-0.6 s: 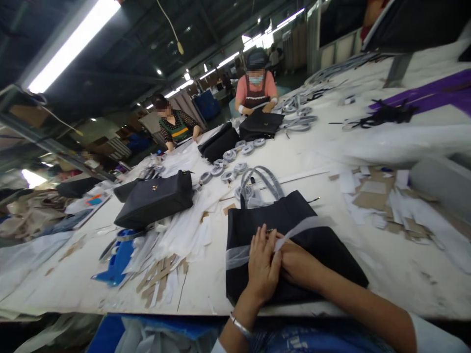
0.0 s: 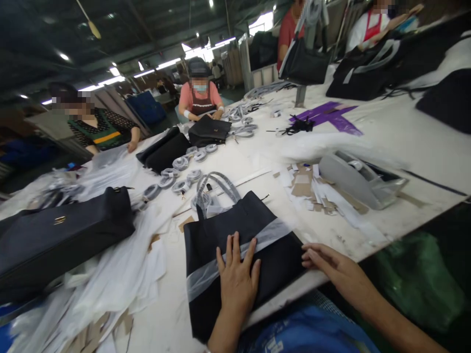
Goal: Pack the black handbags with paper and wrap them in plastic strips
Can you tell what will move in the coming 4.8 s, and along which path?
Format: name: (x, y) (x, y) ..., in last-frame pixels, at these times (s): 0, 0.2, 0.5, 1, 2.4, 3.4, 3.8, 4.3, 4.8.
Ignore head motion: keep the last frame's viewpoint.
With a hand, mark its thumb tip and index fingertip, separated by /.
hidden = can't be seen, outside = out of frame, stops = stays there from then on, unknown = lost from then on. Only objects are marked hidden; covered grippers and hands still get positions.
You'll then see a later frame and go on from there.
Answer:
translucent plastic strip: (243, 252) (244, 251) (246, 249) (257, 242) (269, 238) (261, 234) (259, 238) (265, 229) (271, 228)
left hand: (253, 260)/(255, 239) (252, 260)/(255, 240) (253, 259)/(254, 240) (256, 260)/(255, 241) (271, 252)/(267, 232) (258, 263)/(260, 245) (267, 267)/(266, 244) (267, 239)/(268, 232) (280, 225)/(287, 220)
right hand: (309, 251)/(302, 250) (311, 247)/(307, 240) (303, 225)/(295, 223) (306, 207)/(302, 210) (284, 245)/(272, 240) (290, 230)/(275, 231) (274, 251)/(263, 231) (284, 232)/(277, 215) (290, 226)/(285, 214)

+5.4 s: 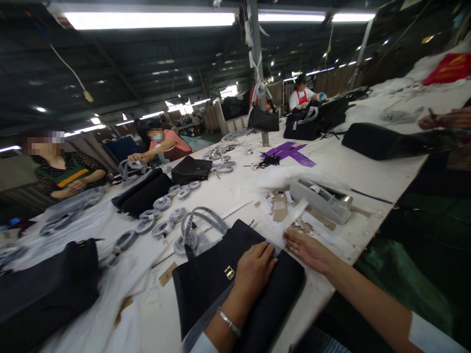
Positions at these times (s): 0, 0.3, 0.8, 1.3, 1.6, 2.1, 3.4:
translucent plastic strip: (271, 245) (268, 246) (259, 252) (248, 265) (233, 277) (219, 291) (218, 317)
left hand: (275, 260)/(275, 247) (274, 260)/(276, 248) (277, 261)/(276, 249) (267, 260)/(266, 246) (267, 266)/(260, 230) (220, 280)/(231, 262) (277, 314)/(255, 284)
right hand: (286, 229)/(287, 232) (282, 233)/(286, 235) (278, 223)/(277, 226) (274, 267)/(262, 252) (265, 271)/(253, 258) (253, 288)/(244, 269) (251, 298)/(238, 273)

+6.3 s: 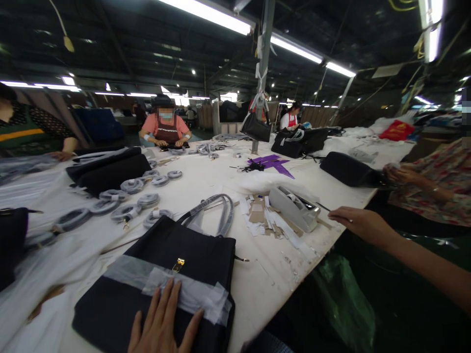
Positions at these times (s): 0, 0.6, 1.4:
black handbag with gold clasp: (166, 286) (185, 294) (181, 292)
translucent plastic strip: (169, 287) (179, 292) (176, 299)
piece of clear tape: (325, 211) (185, 276) (154, 291)
left hand: (189, 318)/(184, 284) (201, 312)/(180, 282) (193, 314)/(176, 283)
right hand: (334, 217)/(328, 218) (191, 280)/(198, 274) (159, 285)/(161, 282)

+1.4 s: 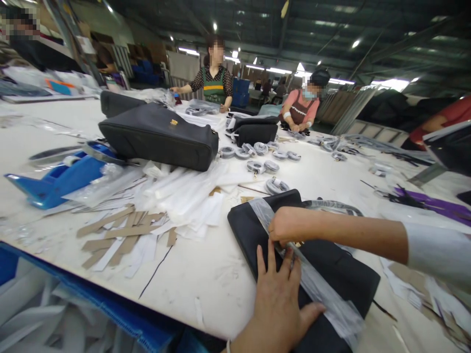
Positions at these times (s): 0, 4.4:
black handbag with gold clasp: (302, 267) (358, 280)
translucent plastic strip: (303, 271) (358, 280)
left hand: (322, 302)/(301, 256) (209, 345)/(198, 319)

